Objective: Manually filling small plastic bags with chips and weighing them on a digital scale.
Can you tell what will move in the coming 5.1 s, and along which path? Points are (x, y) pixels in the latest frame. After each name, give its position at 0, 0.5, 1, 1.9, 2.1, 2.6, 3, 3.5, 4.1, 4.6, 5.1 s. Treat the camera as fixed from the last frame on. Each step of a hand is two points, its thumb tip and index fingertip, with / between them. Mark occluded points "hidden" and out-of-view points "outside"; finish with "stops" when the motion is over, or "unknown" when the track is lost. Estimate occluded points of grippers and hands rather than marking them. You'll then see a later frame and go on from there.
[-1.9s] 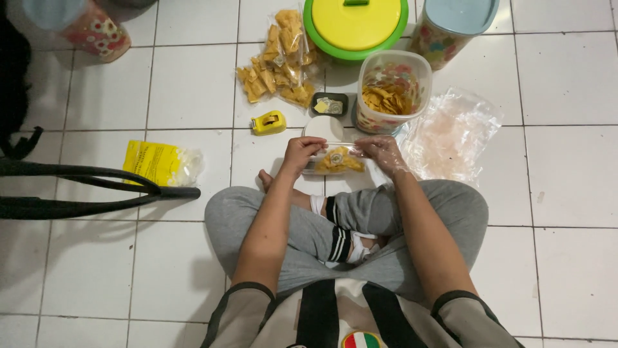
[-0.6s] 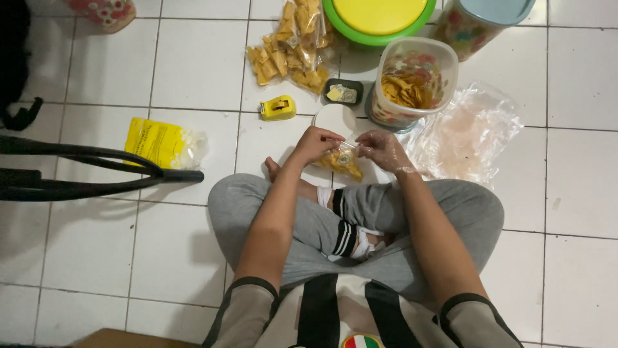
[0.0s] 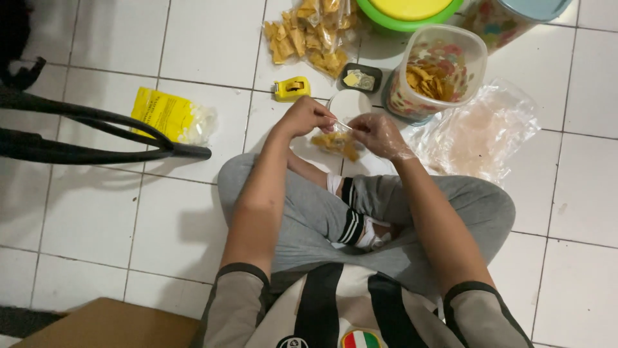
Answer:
small clear plastic bag of chips: (335, 142) (297, 105) (289, 115) (286, 117) (284, 116) (285, 117) (286, 118) (286, 116) (331, 116) (378, 134) (373, 134)
left hand: (330, 123)/(334, 121) (281, 85)/(280, 73) (280, 87)/(282, 90) (281, 85)/(282, 88) (280, 82)/(280, 86) (267, 87)/(271, 87) (269, 92)/(272, 92) (268, 94)/(266, 93) (314, 67)/(306, 47) (375, 129)/(358, 103) (375, 131)/(348, 108)
right hand: (354, 136)/(351, 128) (292, 100)/(292, 95) (292, 103)/(292, 101) (286, 104)/(286, 101) (287, 103)/(288, 101) (288, 103)/(288, 102) (290, 103)/(288, 101) (287, 100)/(287, 99) (352, 112)/(344, 104) (389, 134)/(391, 121) (384, 134)/(389, 116)

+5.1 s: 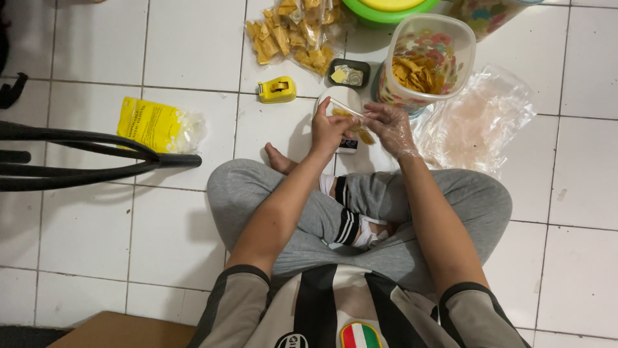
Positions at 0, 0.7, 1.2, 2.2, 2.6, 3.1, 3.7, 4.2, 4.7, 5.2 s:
small clear plastic bag of chips: (352, 124) (360, 128) (359, 124) (356, 131) (353, 140) (347, 125) (347, 120) (324, 108) outside outside
left hand: (355, 121)/(327, 100) (355, 118)/(330, 101) (359, 115)/(346, 96) (352, 125)/(354, 121) (347, 126)/(350, 127) (334, 109)/(338, 109) (338, 112)/(340, 111) (321, 86)/(317, 62) (285, 48)/(287, 45) (289, 47)/(288, 45)
right hand: (363, 123)/(366, 105) (364, 123)/(368, 106) (367, 120)/(371, 108) (366, 124)/(366, 120) (361, 132)/(360, 129) (378, 118)/(377, 116) (364, 117)/(370, 98) (341, 107)/(342, 108) outside outside

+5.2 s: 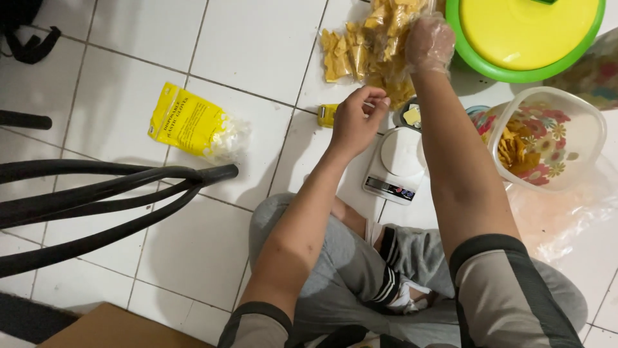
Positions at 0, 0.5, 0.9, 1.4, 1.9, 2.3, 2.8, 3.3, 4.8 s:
small clear plastic bag of chips: (397, 29) (376, 15) outside stops
left hand: (386, 103)/(384, 98) (380, 107)/(380, 103) (384, 122)/(383, 118) (411, 186)/(413, 160) (409, 183)/(413, 173) (408, 178)/(409, 177) (411, 171)/(408, 161) (408, 179)/(412, 175) (432, 185)/(421, 194)
right hand: (430, 23)/(430, 22) (425, 38)/(425, 42) (423, 105)/(421, 87) (446, 198)/(429, 186) (441, 192)/(423, 181) (438, 193)/(422, 182) (453, 205)/(434, 179) (462, 200)/(437, 178) (434, 193)/(434, 173)

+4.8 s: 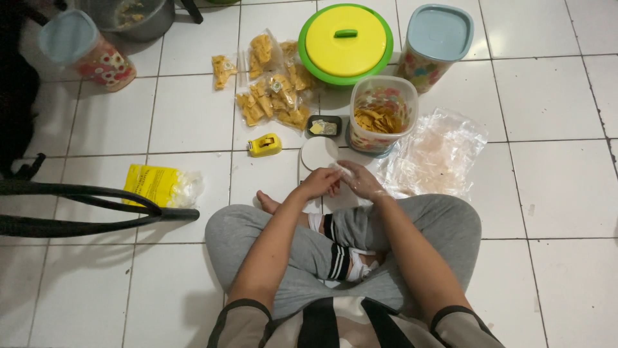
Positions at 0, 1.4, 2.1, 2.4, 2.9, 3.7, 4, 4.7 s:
left hand: (342, 173)/(340, 185) (334, 179)/(336, 179) (329, 169)/(334, 170) (315, 153)/(319, 157) (322, 159)/(324, 162) (313, 154)/(314, 160) (336, 165)/(333, 148) (323, 150)/(319, 148)
right hand: (339, 173)/(338, 164) (378, 142)/(343, 144) (362, 150)/(331, 159) (364, 149)/(333, 159) (361, 152)/(331, 161) (355, 156)/(331, 163) (351, 159)/(332, 170) (355, 157)/(334, 160)

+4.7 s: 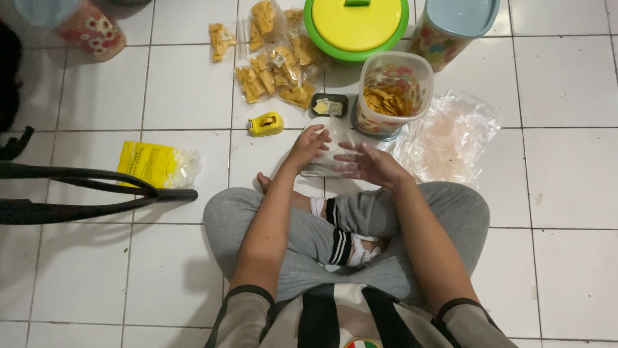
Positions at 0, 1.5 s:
left hand: (329, 131)/(324, 128) (318, 176)/(307, 164)
right hand: (364, 140)/(340, 143) (378, 176)/(383, 169)

